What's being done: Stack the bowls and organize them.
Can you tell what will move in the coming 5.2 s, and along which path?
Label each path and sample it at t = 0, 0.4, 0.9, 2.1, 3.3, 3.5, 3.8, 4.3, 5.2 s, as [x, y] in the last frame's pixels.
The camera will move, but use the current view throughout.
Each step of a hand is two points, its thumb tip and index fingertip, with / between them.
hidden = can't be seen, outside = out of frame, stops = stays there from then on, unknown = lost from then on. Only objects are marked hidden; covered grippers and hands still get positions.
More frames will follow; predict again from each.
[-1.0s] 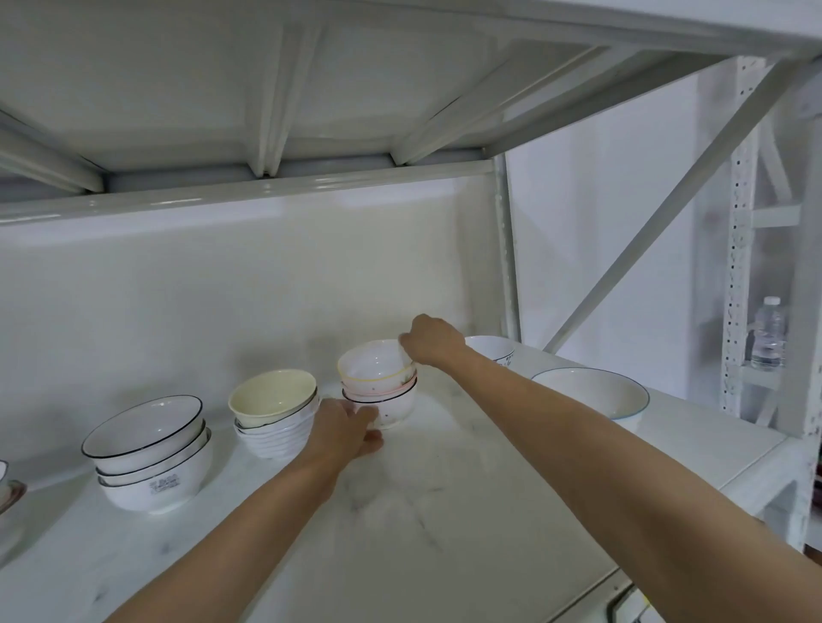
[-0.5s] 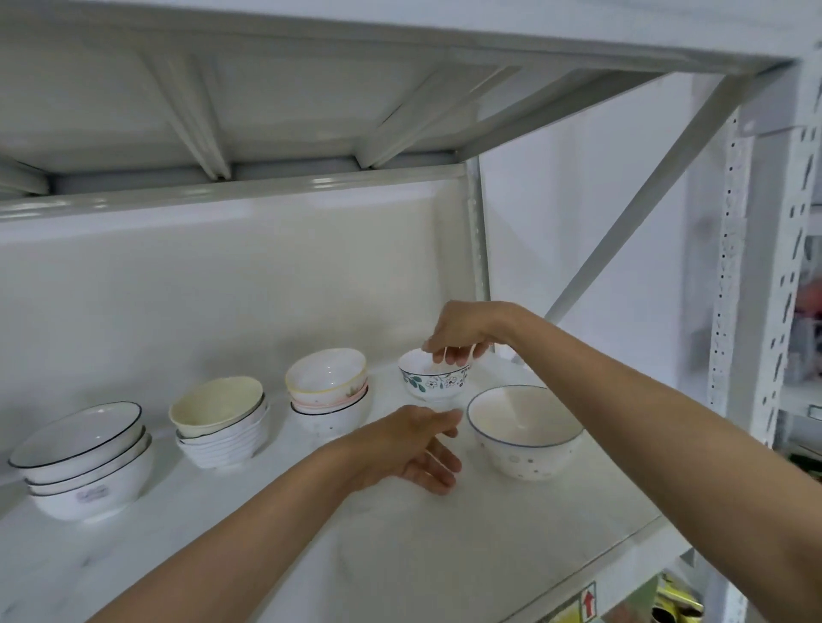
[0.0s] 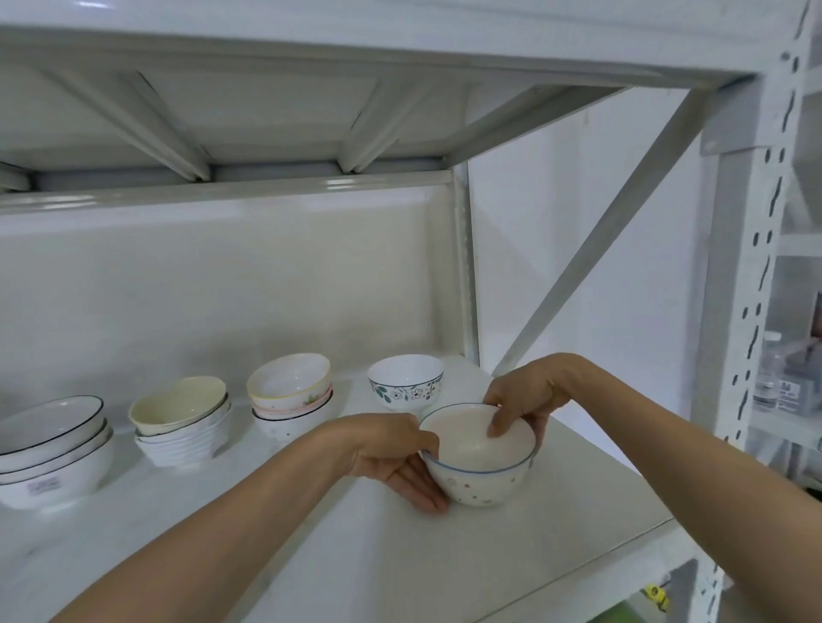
blue-rimmed white bowl: [478, 453] [431, 378] [403, 346] [401, 365] hidden hidden hidden hidden [412, 362]
left hand: [433, 459]/[440, 476] [397, 375]/[401, 392] [380, 355]/[378, 354] [358, 358]/[361, 364] outside outside outside outside outside
right hand: [497, 438]/[490, 443] [446, 361]/[450, 370] [441, 329]/[430, 331] [419, 328]/[421, 330] outside outside outside outside outside

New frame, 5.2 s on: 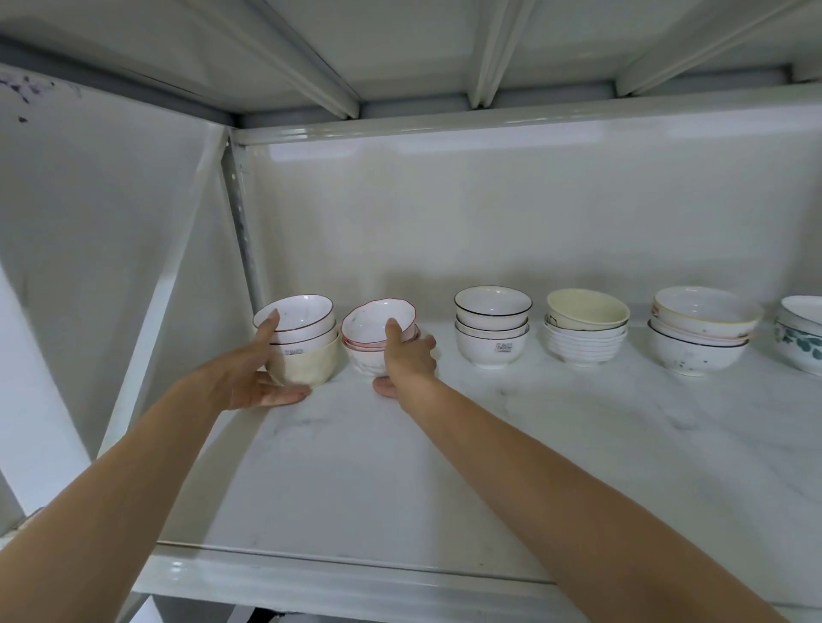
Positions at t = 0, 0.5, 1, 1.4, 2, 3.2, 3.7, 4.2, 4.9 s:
blue-rimmed white bowl: [807, 315] [807, 315] [807, 315] [807, 315] [807, 315] [807, 315] [807, 315] [807, 321] [711, 324]
green leaf-patterned bowl: [801, 347] [801, 347] [801, 347] [801, 347] [801, 347] [801, 347] [801, 347] [800, 353] [705, 356]
bowl stack with yellow-rimmed top bowl: [701, 330] [701, 330] [701, 330] [701, 330] [701, 330] [701, 330] [708, 327] [693, 327] [637, 330]
ribbed bowl stack with pale yellow top bowl: [586, 326] [586, 326] [586, 326] [582, 323] [555, 333] stops
stack of black-rimmed white bowls: [492, 325] [492, 325] [494, 323] [490, 321] [460, 330] [475, 332] stops
left hand: [289, 315]/[294, 356] [437, 361]/[426, 401] [500, 288]/[499, 328] [497, 312]/[497, 328] [465, 321]/[462, 335] [666, 364]/[634, 386] [738, 301]/[682, 335] [715, 319]/[670, 329] [660, 324]/[633, 335]
right hand: [388, 316]/[407, 338] [538, 323]/[514, 360] [609, 294]/[620, 326] [588, 319]/[600, 326] [562, 329]/[576, 332] [681, 356]/[668, 361] outside outside [737, 336]/[745, 339]

